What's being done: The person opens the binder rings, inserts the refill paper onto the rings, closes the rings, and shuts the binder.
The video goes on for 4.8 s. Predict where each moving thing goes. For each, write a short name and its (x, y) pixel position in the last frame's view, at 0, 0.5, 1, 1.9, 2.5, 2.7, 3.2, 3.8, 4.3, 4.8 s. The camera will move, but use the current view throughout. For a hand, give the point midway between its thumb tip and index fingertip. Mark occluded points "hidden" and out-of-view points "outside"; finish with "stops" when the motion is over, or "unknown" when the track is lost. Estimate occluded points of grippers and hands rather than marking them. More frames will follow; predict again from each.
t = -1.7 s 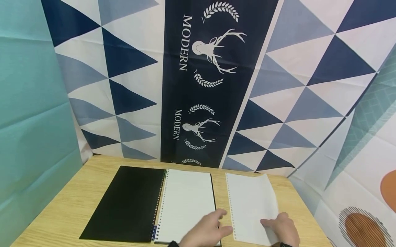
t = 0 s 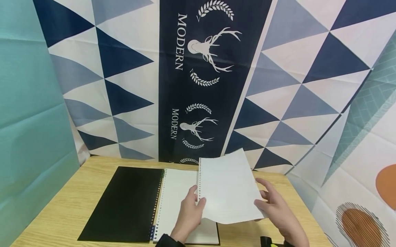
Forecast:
white punched refill paper: (228, 187) (215, 183) (195, 185) (184, 192) (185, 191) (185, 191) (184, 191) (185, 194) stops
left hand: (208, 190) (195, 187) (176, 188) (167, 199) (166, 198) (166, 197) (165, 196) (165, 196) (166, 197) (169, 198)
right hand: (262, 191) (246, 188) (223, 190) (209, 194) (209, 194) (209, 194) (209, 195) (210, 197) (210, 198) (214, 197)

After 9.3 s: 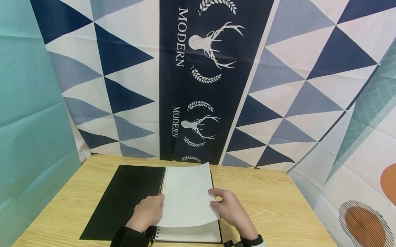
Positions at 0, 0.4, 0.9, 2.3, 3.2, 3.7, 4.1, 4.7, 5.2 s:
left hand: (170, 202) (169, 201) (176, 200) (176, 177) (175, 174) (174, 173) stops

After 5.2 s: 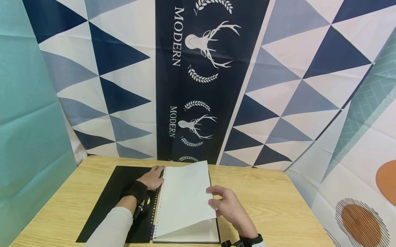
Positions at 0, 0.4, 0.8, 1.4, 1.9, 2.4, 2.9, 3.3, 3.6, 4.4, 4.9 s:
left hand: (170, 173) (171, 173) (171, 176) (174, 177) (175, 177) (177, 178) (176, 184) (176, 184) (172, 190) (169, 217) (166, 228)
right hand: (214, 197) (215, 198) (214, 202) (214, 205) (214, 207) (214, 207) (213, 209) (212, 213) stops

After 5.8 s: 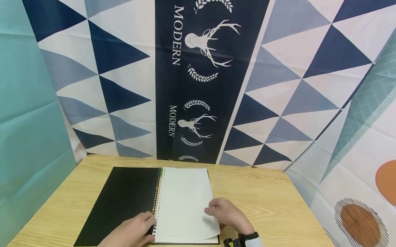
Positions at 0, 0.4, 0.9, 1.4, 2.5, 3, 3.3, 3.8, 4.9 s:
white punched refill paper: (186, 202) (185, 202) (184, 203) (184, 203) (185, 203) (184, 203) (183, 202) (187, 205) (201, 211)
black ring binder: (155, 205) (155, 205) (155, 205) (155, 205) (155, 205) (155, 205) (155, 205) (158, 205) (172, 210)
left hand: (162, 234) (160, 233) (158, 234) (168, 192) (175, 181) (174, 180) (173, 179) (178, 180) (182, 177)
right hand: (213, 211) (213, 212) (214, 217) (214, 217) (213, 207) (174, 179) (169, 179) (178, 180) (187, 181)

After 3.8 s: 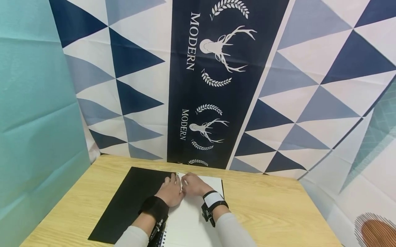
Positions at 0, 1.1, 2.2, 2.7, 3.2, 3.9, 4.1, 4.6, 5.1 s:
white punched refill paper: (196, 211) (211, 218) stops
black ring binder: (168, 209) (181, 214) stops
left hand: (187, 184) (192, 181) (192, 180) (192, 181) (192, 192) (192, 222) (193, 220) (193, 223) (191, 226)
right hand: (188, 185) (196, 186) (195, 188) (195, 190) (195, 200) (187, 239) (188, 245) outside (188, 243)

